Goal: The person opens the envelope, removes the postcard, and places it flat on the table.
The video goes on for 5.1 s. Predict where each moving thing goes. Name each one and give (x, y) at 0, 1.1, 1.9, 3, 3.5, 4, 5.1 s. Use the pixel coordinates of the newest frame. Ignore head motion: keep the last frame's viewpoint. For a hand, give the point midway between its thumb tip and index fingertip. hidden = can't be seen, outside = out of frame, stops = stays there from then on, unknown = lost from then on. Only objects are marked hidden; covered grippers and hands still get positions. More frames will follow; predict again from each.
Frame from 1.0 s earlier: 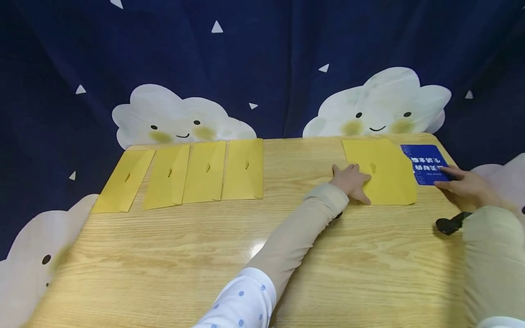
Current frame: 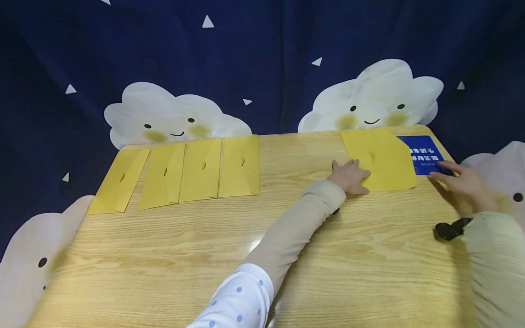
left hand: (372, 183) (332, 194) (283, 206) (247, 187) (241, 171) (238, 162) (239, 170)

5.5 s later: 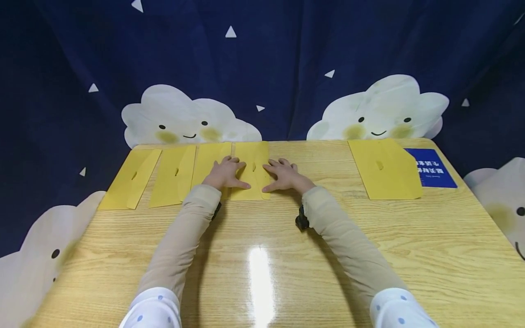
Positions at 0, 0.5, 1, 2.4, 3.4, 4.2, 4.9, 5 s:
yellow envelope: (250, 170) (255, 173) (259, 176) (272, 188) (274, 190) (276, 192) (281, 196) (282, 197)
left hand: (251, 175) (255, 178) (258, 181) (269, 195) (271, 196) (264, 191) stops

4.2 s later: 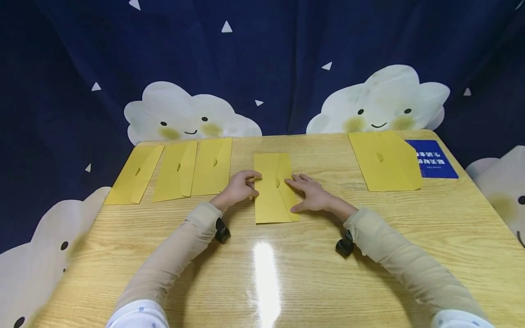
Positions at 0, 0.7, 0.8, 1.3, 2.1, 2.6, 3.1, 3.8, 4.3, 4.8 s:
yellow envelope: (275, 186) (279, 189) (280, 190) (285, 200) (291, 216) (293, 224) stops
left hand: (264, 185) (266, 186) (266, 187) (270, 197) (275, 213) (275, 221) (276, 225) (276, 220) (288, 216) (301, 223)
right hand: (290, 194) (297, 189) (299, 187) (304, 197) (310, 210) (313, 216) (316, 220) (311, 217) (308, 219) unknown

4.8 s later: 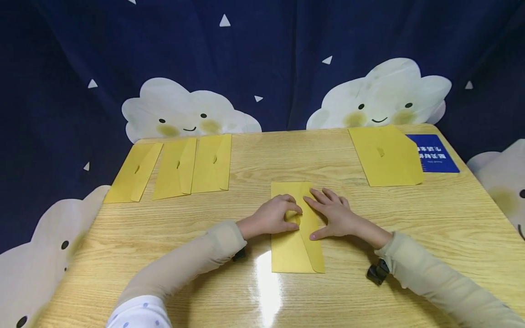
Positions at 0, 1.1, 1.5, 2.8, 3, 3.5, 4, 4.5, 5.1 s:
left hand: (302, 220) (299, 222) (299, 222) (300, 222) (300, 221) (302, 221) (304, 220) (310, 217) (315, 218)

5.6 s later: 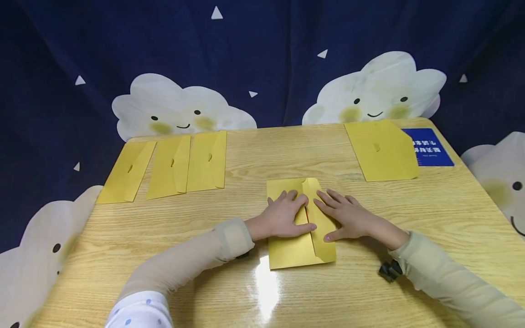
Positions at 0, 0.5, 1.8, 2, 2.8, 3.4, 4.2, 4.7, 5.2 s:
red postcard: (299, 219) (299, 219) (309, 226) (309, 226) (312, 228) (313, 228) (316, 226) (317, 223) (318, 221)
right hand: (320, 219) (317, 221) (317, 227) (317, 227) (317, 226) (321, 227) (328, 222) (332, 219) (335, 204)

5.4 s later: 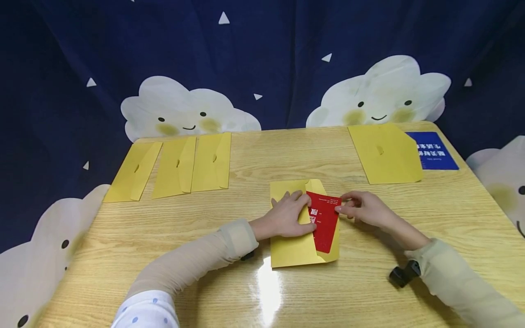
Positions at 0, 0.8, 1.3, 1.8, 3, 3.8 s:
red postcard: (322, 221) (325, 217) (335, 216) (349, 214) (370, 217) (384, 219)
right hand: (340, 204) (343, 197) (353, 193) (366, 190) (382, 192) (396, 194)

